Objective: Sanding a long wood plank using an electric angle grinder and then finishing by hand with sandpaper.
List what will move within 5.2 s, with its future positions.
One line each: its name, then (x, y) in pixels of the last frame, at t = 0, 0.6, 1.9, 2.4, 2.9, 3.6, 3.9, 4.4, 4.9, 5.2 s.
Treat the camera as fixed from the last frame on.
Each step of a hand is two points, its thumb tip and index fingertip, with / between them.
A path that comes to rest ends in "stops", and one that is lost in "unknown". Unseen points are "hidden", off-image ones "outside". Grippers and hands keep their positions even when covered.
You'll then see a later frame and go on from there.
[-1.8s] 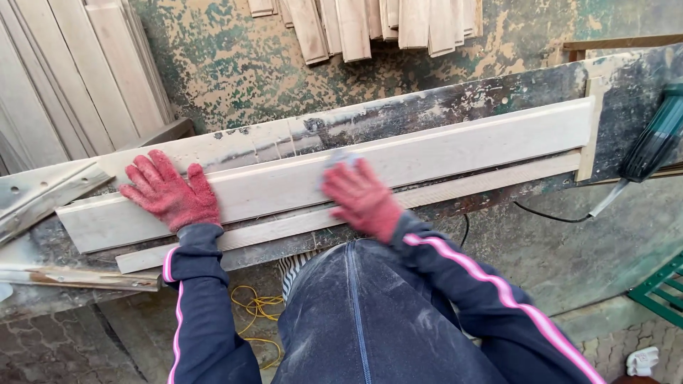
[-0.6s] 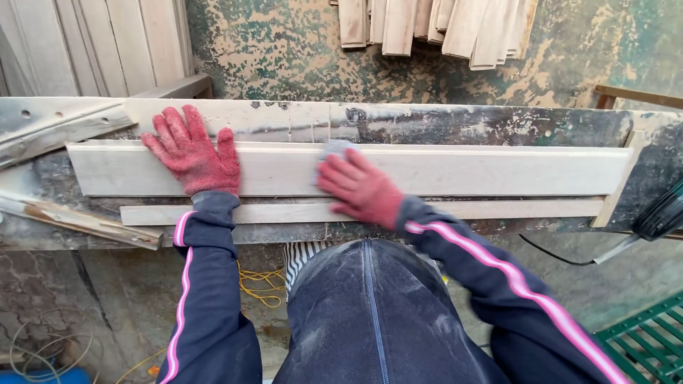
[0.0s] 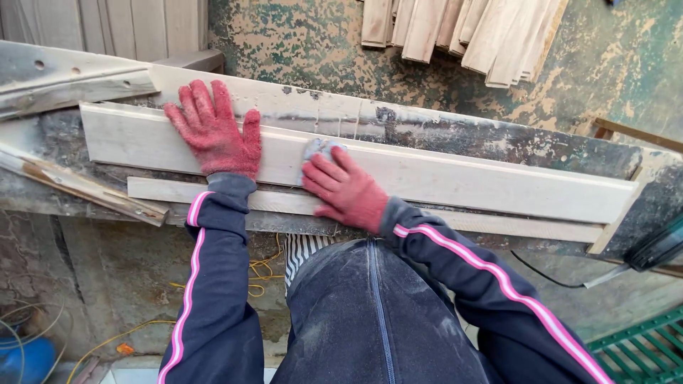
long pale wood plank: (357, 169) (357, 169) (420, 166) (342, 173) (458, 236) (393, 270) (380, 275) (400, 298) (400, 260) (392, 240)
small gray sandpaper piece: (321, 155) (372, 159) (510, 216) (506, 241) (440, 296) (198, 306) (45, 302) outside (220, 324) (165, 312)
left hand: (259, 115)/(218, 83) (255, 113)/(212, 83) (114, 87)/(128, 103) (55, 185)/(69, 99) outside outside outside outside outside outside
right hand: (317, 214)/(309, 179) (354, 209)/(356, 180) (490, 207)/(497, 204) (493, 233)/(505, 223) (362, 300)/(429, 262) (131, 308)/(164, 276) outside/(5, 279) outside (125, 335)/(183, 289) (79, 351)/(140, 288)

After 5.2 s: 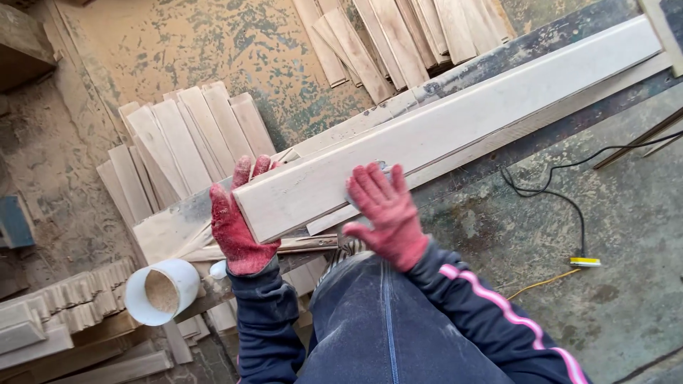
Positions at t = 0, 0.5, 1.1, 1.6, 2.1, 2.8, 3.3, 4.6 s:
long pale wood plank: (454, 118) (446, 136) (465, 120) (473, 124) (451, 140) (473, 120) (465, 124) (477, 121)
small gray sandpaper piece: (370, 178) (353, 186) (355, 166) (330, 186) (332, 181) (389, 150) (428, 149) (416, 155)
left hand: (214, 191)/(243, 162) (218, 201)/(255, 166) (208, 209)/(248, 170) (217, 210)/(251, 175) (226, 211)/(262, 177) (215, 213)/(257, 174) (216, 215)/(251, 177) (221, 213)/(257, 173)
right hand: (343, 233)/(353, 177) (325, 255)/(322, 196) (322, 227)/(319, 169) (301, 258)/(295, 191) (305, 247)/(298, 186) (358, 194)/(366, 149) (397, 176)/(407, 141) (385, 206)/(387, 160)

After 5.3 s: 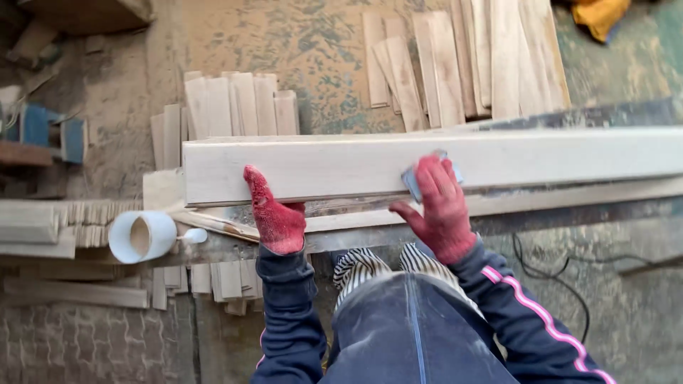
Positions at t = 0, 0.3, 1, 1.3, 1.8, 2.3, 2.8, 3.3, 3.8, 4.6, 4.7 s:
long pale wood plank: (464, 159) (453, 160) (444, 159) (432, 158) (438, 153) (423, 152) (426, 156) (415, 157) (412, 155) (435, 132) (448, 138)
small gray sandpaper piece: (429, 176) (386, 178) (455, 156) (542, 140) (422, 141) (518, 157) (428, 158) (426, 160) (391, 160) (563, 141) (561, 148)
left hand: (264, 179)/(256, 169) (306, 197)/(261, 180) (268, 175)/(267, 175) (273, 193)/(256, 175) (284, 193)/(260, 167) (253, 156)/(257, 160) (260, 175)/(254, 165) (267, 187)/(252, 167) (279, 199)/(252, 166) (321, 180)/(330, 118) (387, 154)/(379, 122)
right hand: (388, 199)/(411, 163) (352, 242)/(356, 198) (427, 182)/(442, 146) (512, 144)/(520, 126) (391, 184)/(402, 142) (477, 177)/(496, 150) (387, 202)/(403, 158) (392, 192)/(404, 157) (357, 205)/(367, 163) (542, 153)/(560, 124) (541, 153)/(558, 129)

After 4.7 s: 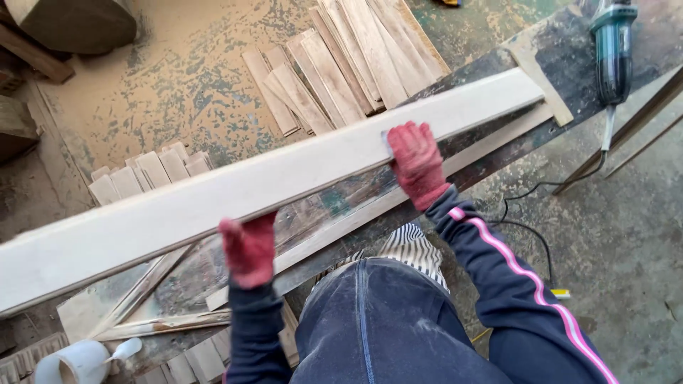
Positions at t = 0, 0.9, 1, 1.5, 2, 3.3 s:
long pale wood plank: (280, 177) (343, 161) (344, 160) (329, 172) (314, 185) (329, 164)
small gray sandpaper piece: (398, 142) (464, 116) (416, 143) (413, 137) (413, 137) (416, 111)
left hand: (197, 226)/(205, 188) (262, 187)/(251, 197) (264, 187)/(252, 193) (275, 187)/(266, 194) (286, 217)/(264, 201) (258, 185)/(240, 196)
right hand: (388, 150)/(385, 128) (440, 146)/(444, 114) (415, 173)/(411, 133) (405, 184)/(395, 146) (397, 182)/(389, 147) (413, 138)/(404, 107)

